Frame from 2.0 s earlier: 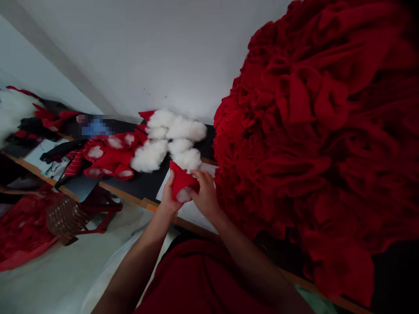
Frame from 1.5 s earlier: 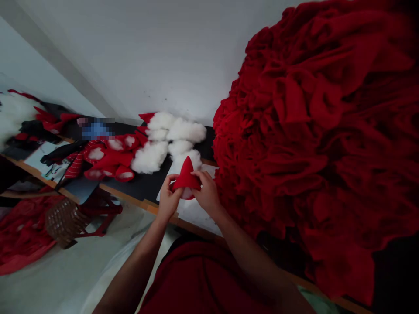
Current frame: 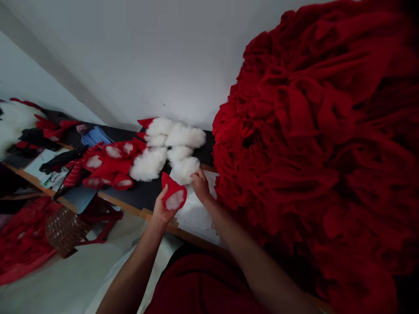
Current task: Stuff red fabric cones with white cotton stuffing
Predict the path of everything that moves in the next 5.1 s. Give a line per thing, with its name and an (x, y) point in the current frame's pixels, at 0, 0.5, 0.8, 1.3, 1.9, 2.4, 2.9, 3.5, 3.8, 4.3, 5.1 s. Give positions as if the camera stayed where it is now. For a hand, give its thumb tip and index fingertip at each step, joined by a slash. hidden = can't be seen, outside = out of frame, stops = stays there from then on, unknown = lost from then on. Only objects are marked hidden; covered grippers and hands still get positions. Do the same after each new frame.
red fabric cone: (173, 192) (187, 173) (187, 175) (178, 191) (181, 184) (185, 173) (186, 181) (184, 181) (186, 183) (191, 186) (193, 190)
white cotton tuft: hidden (200, 173) (199, 183) hidden hidden hidden hidden hidden hidden hidden hidden
white cotton tuft: hidden hidden hidden (193, 175) (189, 175) (203, 174) (197, 186) hidden hidden hidden hidden
left hand: (169, 184)/(174, 182) (185, 167)/(188, 167) (182, 167)/(190, 166) (173, 184)/(181, 180) (176, 180)/(182, 177) (183, 167)/(188, 167) (183, 176)/(189, 173) (186, 191)/(179, 182) (187, 193)/(181, 189) (191, 201)/(188, 195) (190, 201)/(189, 191)
right hand: (195, 180)/(188, 176) (203, 175)/(200, 176) (204, 184)/(204, 183) (194, 177)/(189, 173) (189, 178)/(187, 177) (202, 177)/(201, 176) (199, 190)/(196, 176) (194, 194)/(192, 182) (199, 193)/(197, 190) stops

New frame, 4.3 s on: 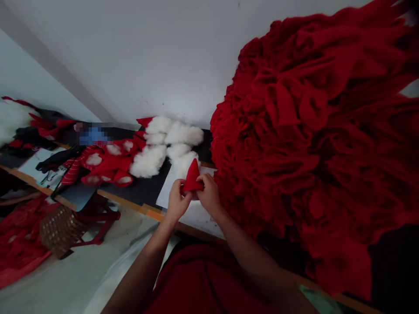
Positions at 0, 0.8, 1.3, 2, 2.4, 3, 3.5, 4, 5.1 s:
red fabric cone: (192, 178) (194, 181) (190, 184) (181, 180) (179, 182) (179, 182) (178, 183) (181, 186) (177, 196)
left hand: (192, 192)/(189, 186) (191, 192)/(190, 183) (176, 179)/(183, 180) (178, 174)/(185, 175) (174, 175)/(183, 175) (175, 176)/(186, 176) (173, 177)/(185, 177) (176, 177)/(186, 177) (176, 202)/(173, 192)
right hand: (200, 187)/(197, 184) (200, 186)/(199, 183) (199, 186)/(198, 182) (187, 194)/(180, 184) (191, 194)/(184, 185) (188, 195)/(179, 184) (186, 198)/(177, 191) (191, 191)/(190, 184) (187, 200)/(184, 203)

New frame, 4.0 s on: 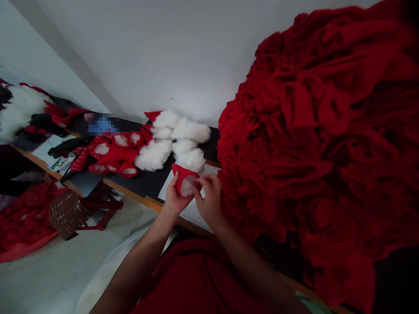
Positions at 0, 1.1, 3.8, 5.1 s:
red fabric cone: (185, 181) (180, 190) hidden hidden
red fabric cone: hidden hidden (158, 135) (203, 198)
left hand: (180, 172)/(190, 173) (178, 197)/(176, 186) (156, 139)/(159, 138) (193, 175)/(195, 164)
right hand: (194, 187)/(194, 180) (189, 195)/(186, 198) unknown

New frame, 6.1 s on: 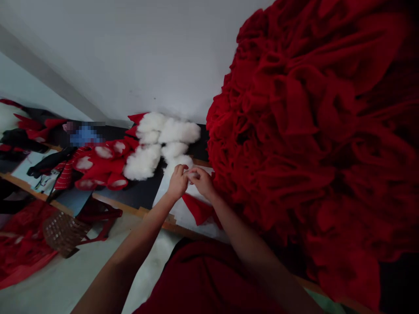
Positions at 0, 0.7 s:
white cotton tuft: (191, 174) (196, 191)
left hand: (189, 176)/(192, 175) (205, 219)/(200, 204)
right hand: (190, 175)/(191, 172) (204, 195)/(206, 187)

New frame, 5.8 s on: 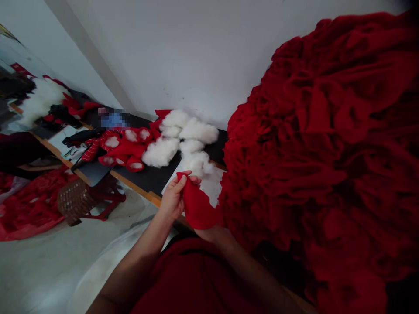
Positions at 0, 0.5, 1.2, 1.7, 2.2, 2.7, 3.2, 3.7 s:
red fabric cone: (198, 205) (201, 202) (197, 193) (196, 193) (193, 191) (169, 181) (194, 183) hidden
white cotton wad: hidden hidden hidden hidden hidden (193, 166) (192, 162) (206, 166)
left hand: (187, 176)/(190, 173) (188, 178)/(193, 175) (185, 175)/(189, 176) (187, 181)/(197, 178) (177, 173)/(183, 175) (160, 174)/(163, 173) (189, 172)/(194, 171) unknown

